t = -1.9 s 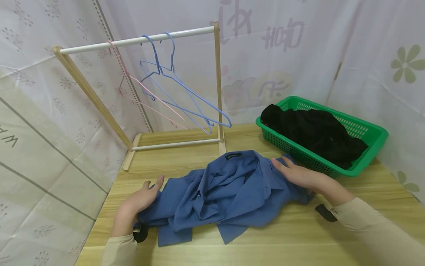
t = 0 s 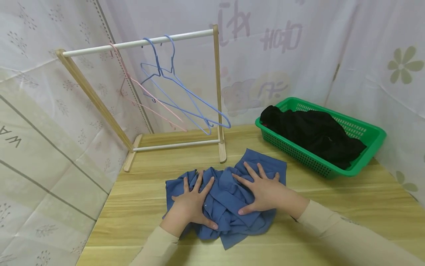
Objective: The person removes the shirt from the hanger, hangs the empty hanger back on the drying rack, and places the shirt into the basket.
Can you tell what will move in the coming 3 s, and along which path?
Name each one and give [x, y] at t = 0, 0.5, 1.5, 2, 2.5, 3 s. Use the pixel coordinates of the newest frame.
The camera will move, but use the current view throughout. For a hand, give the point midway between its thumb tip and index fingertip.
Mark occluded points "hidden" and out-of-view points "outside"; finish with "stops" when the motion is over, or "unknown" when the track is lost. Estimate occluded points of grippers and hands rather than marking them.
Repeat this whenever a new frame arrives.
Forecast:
blue shirt: [228, 199] [227, 200] [231, 206] [234, 197] [283, 145] [336, 104]
left hand: [224, 202] [224, 201] [224, 196] [230, 183] [277, 141] [324, 103]
right hand: [243, 193] [243, 195] [242, 197] [254, 185] [303, 141] [360, 96]

